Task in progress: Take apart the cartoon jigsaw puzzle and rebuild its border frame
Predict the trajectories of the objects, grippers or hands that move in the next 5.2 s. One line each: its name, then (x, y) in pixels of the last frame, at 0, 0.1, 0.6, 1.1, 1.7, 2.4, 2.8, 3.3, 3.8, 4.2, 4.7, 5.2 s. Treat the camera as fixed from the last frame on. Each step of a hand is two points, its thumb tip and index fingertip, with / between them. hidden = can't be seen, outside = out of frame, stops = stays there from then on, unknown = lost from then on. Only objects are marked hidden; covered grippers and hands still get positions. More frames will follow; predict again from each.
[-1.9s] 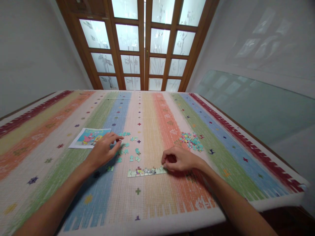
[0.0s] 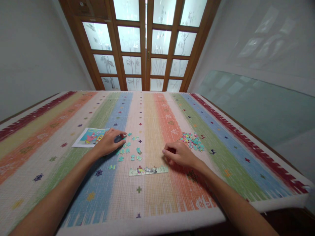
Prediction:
teal jigsaw piece: (139, 151) (139, 151) (139, 151) (139, 151) (139, 151) (148, 154) (161, 161) (164, 165) stops
left hand: (125, 141)/(126, 136) (124, 142)/(125, 138) (118, 139)/(120, 137) (134, 150)/(138, 148) (137, 152)/(135, 153) (145, 156)/(144, 157) (152, 171)/(151, 174) (154, 183)/(156, 183) (154, 182)/(159, 180) (156, 184)/(159, 183) (138, 157)/(144, 153) (130, 136)/(129, 135)
right hand: (164, 152)/(167, 158) (164, 152)/(167, 158) (163, 152)/(167, 159) (163, 152)/(167, 159) (163, 152)/(166, 158) (155, 158)/(155, 158) (160, 158)/(159, 160) (163, 163)/(162, 165) (164, 166)/(164, 164) (166, 168)/(166, 165) stops

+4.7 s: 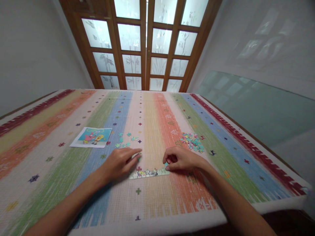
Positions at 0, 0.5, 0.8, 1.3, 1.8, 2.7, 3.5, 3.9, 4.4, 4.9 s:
teal jigsaw piece: (129, 134) (129, 134) (128, 137) (132, 160) (133, 166) (131, 168) stops
left hand: (138, 157)/(144, 153) (129, 136)/(129, 135) (128, 139)/(128, 138) (132, 157)/(131, 158) (133, 170)/(132, 171) (133, 169)/(129, 170) (132, 175)/(129, 171) (132, 171)/(127, 170) (115, 140)/(112, 145) (119, 162)/(118, 160)
right hand: (168, 169)/(165, 166) (168, 169)/(166, 166) (168, 169)/(166, 166) (168, 170)/(166, 166) (168, 169)/(166, 166) (168, 170)/(166, 166) (167, 170)/(166, 166) (168, 169)/(167, 166) (168, 165)/(166, 165) (166, 158)/(167, 161)

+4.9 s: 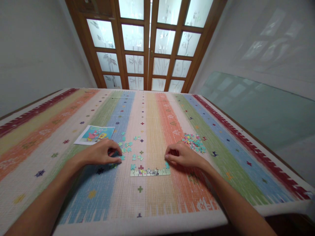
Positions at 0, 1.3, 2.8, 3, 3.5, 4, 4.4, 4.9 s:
teal jigsaw piece: (122, 158) (133, 150) (166, 157) (166, 160) (167, 163) stops
teal jigsaw piece: (124, 139) (124, 139) (124, 139) (124, 139) (123, 138) (131, 148) (135, 159) (134, 162)
left hand: (121, 160)/(120, 158) (131, 150)/(132, 151) (124, 140)/(124, 139) (123, 140)/(123, 139) (123, 139)/(121, 139) (130, 149)/(131, 148) (133, 157)/(134, 158) (134, 159)/(137, 161)

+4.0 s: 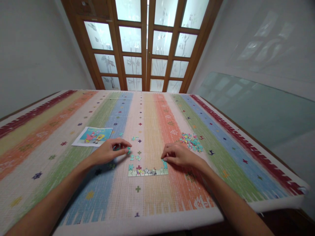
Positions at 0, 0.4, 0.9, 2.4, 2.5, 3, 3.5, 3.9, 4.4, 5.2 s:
teal jigsaw piece: (129, 149) (132, 160) (132, 162) stops
teal jigsaw piece: (117, 151) (117, 151) (117, 151) (117, 151) (117, 151) (117, 151) (117, 151) (117, 151) (118, 150) (150, 163)
left hand: (128, 150)/(129, 148) (131, 158)/(132, 159) (132, 159)/(135, 161) (134, 160)/(134, 163) (134, 159)/(136, 161) (135, 156)/(140, 151) (115, 138)/(118, 138) (113, 143)/(113, 143) (117, 153)/(117, 151) (149, 165)/(148, 165)
right hand: (165, 159)/(162, 162) (165, 159)/(162, 162) (165, 159)/(162, 161) (165, 159)/(162, 161) (165, 159)/(162, 161) (165, 159)/(162, 162) (165, 159)/(162, 162) (165, 159)/(162, 162) (163, 154)/(163, 157) (150, 169)/(150, 165)

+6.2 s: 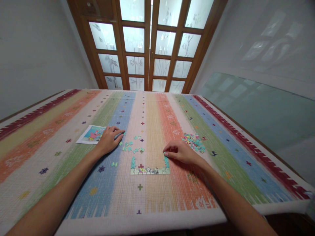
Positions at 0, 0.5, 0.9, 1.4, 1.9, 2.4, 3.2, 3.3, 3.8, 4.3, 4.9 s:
teal jigsaw piece: (124, 134) (123, 135) (135, 153) (135, 149) (135, 153) (134, 152) (135, 153) stops
left hand: (122, 135)/(124, 133) (123, 135)/(121, 135) (132, 153)/(137, 155) (133, 150)/(136, 151) (134, 152)/(136, 154) (133, 149)/(138, 152) (135, 152)/(135, 154) (135, 153)/(135, 154) (134, 153)/(135, 155) (135, 151)/(137, 153) (137, 150)/(141, 150)

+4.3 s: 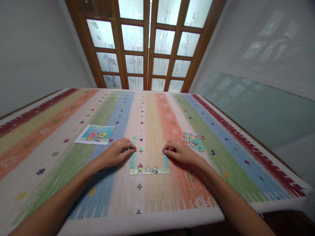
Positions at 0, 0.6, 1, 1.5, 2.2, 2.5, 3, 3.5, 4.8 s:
pale green jigsaw piece: (141, 150) (139, 146) stops
teal jigsaw piece: (132, 150) (132, 150) (132, 150) (129, 148) (129, 148) (142, 155) (155, 158) (166, 149) (164, 152)
left hand: (134, 151)/(136, 153) (136, 150)/(140, 149) (119, 141)/(123, 141) (129, 150)/(129, 149) (130, 149)/(129, 149) (138, 155)/(137, 156) (144, 157)/(144, 159) (116, 149)/(119, 151) (114, 143)/(114, 145)
right hand: (165, 153)/(164, 155) (165, 152)/(164, 155) (165, 152)/(164, 154) (166, 151)/(164, 153) (165, 147)/(164, 149) (158, 155)/(158, 156) (156, 161)/(153, 158) (166, 149)/(166, 148) (166, 150)/(164, 151)

